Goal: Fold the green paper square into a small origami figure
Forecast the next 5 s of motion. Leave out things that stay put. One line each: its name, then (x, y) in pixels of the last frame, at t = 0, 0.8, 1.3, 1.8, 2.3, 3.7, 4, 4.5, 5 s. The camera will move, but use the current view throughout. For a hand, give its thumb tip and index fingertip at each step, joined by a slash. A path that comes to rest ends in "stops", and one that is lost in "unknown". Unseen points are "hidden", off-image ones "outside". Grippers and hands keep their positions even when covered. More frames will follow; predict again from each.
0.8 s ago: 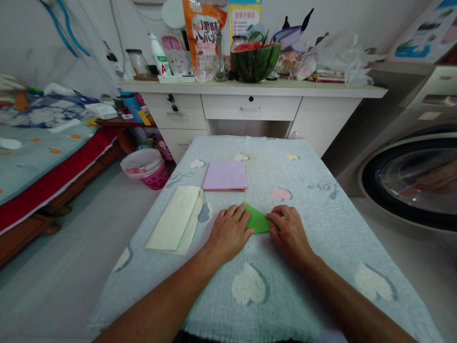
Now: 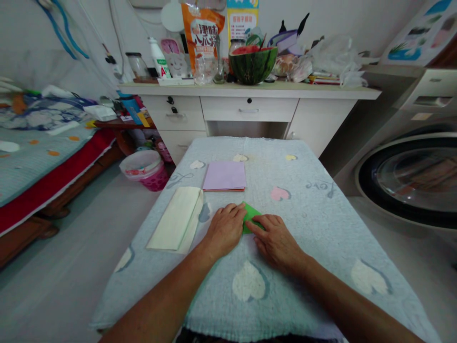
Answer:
left hand: (242, 221)/(247, 213) (238, 222)/(245, 211) (239, 234)/(240, 232) (229, 253)/(232, 237) (216, 249)/(214, 245) (234, 249)/(237, 236) (233, 251)/(237, 237) (234, 249)/(238, 236) (216, 253)/(221, 242)
right hand: (258, 239)/(246, 226) (248, 251)/(242, 232) (246, 259)/(241, 234) (245, 261)/(240, 234) (245, 262)/(240, 234) (278, 255)/(271, 232) (291, 258)/(282, 234) (252, 243)/(241, 238) (238, 261)/(236, 238)

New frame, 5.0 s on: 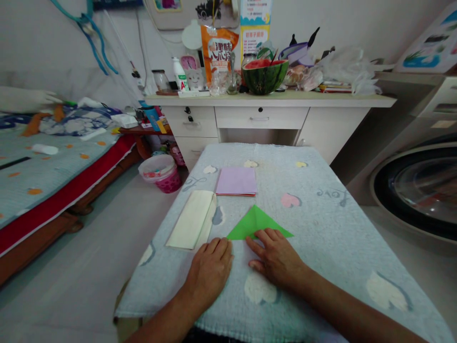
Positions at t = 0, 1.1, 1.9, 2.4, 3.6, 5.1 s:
green paper square: (255, 223) (257, 225) (273, 215) (271, 217) (270, 218) (273, 222)
left hand: (228, 255)/(233, 245) (247, 241)/(244, 221) (249, 221)/(259, 222) (247, 221)/(256, 220) (257, 221)/(254, 206) (255, 219)/(259, 219)
right hand: (249, 264)/(247, 242) (275, 230)/(273, 220) (289, 208)/(286, 202) (288, 209)/(291, 213) (288, 207)/(291, 210) (290, 215)/(293, 205)

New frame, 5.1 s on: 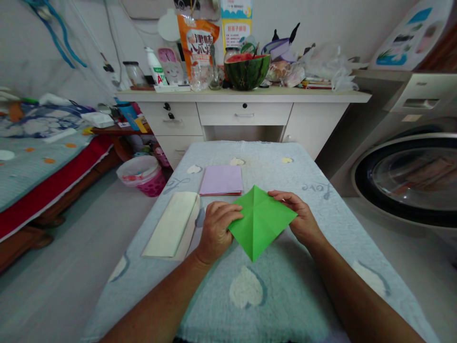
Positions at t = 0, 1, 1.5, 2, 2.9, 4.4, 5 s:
green paper square: (257, 220) (256, 234) (258, 233) (258, 230) (252, 226) (250, 213) (250, 210)
left hand: (239, 219)/(243, 218) (244, 250)/(260, 235) (243, 251)/(258, 236) (240, 241)/(252, 235) (239, 238)/(248, 234) (238, 227)/(238, 229) (235, 220)/(236, 207)
right hand: (274, 212)/(277, 201) (263, 224)/(256, 222) (269, 211)/(266, 214) (286, 212)/(275, 204) (272, 253)/(260, 229) (269, 223)/(267, 225) (269, 215)/(270, 215)

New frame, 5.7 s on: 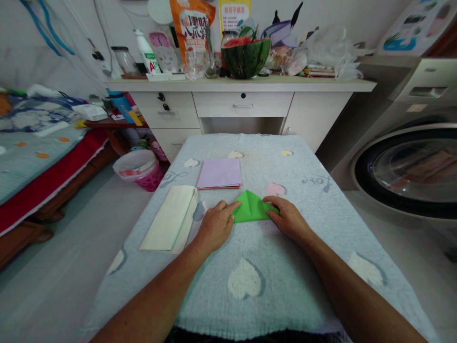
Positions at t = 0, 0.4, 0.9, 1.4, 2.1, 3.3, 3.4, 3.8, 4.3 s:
left hand: (231, 216)/(241, 204) (231, 217)/(240, 210) (233, 227)/(242, 211) (245, 225)/(239, 230) (239, 218)/(248, 205) (237, 215)/(247, 205) stops
right hand: (269, 212)/(263, 202) (269, 213)/(260, 207) (270, 219)/(262, 215) (262, 218)/(266, 225) (263, 212)/(257, 204) (265, 213)/(258, 208) stops

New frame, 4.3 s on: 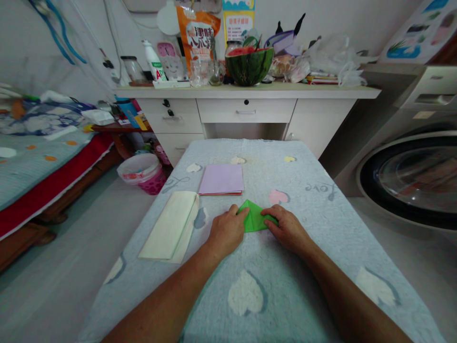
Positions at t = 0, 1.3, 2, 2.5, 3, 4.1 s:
right hand: (267, 221)/(261, 216) (267, 221)/(261, 215) (267, 221)/(261, 215) (267, 221)/(260, 216) (267, 222)/(260, 216) (259, 231)/(250, 227)

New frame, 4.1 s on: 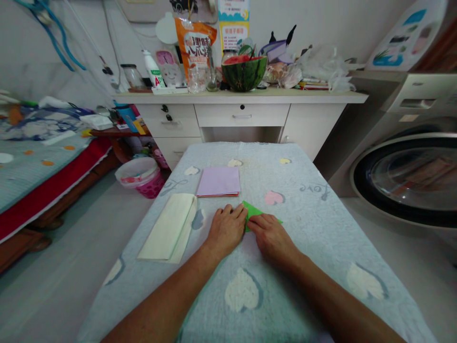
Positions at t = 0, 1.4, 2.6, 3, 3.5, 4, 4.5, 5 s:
green paper square: (251, 213) (250, 214) (250, 213) (247, 215) (243, 218) (242, 218) (243, 219) (246, 219)
left hand: (244, 222)/(247, 212) (242, 222)/(246, 211) (242, 221)/(247, 211) (237, 223)/(243, 218) (217, 248)/(223, 241) (220, 245)/(226, 234) (213, 249)/(218, 242) (209, 250)/(215, 247)
right hand: (255, 231)/(246, 227) (251, 233)/(245, 225) (250, 234)/(244, 224) (249, 237)/(243, 223) (239, 263)/(233, 232) (236, 267)/(230, 232) (253, 261)/(247, 231) (286, 251)/(278, 226)

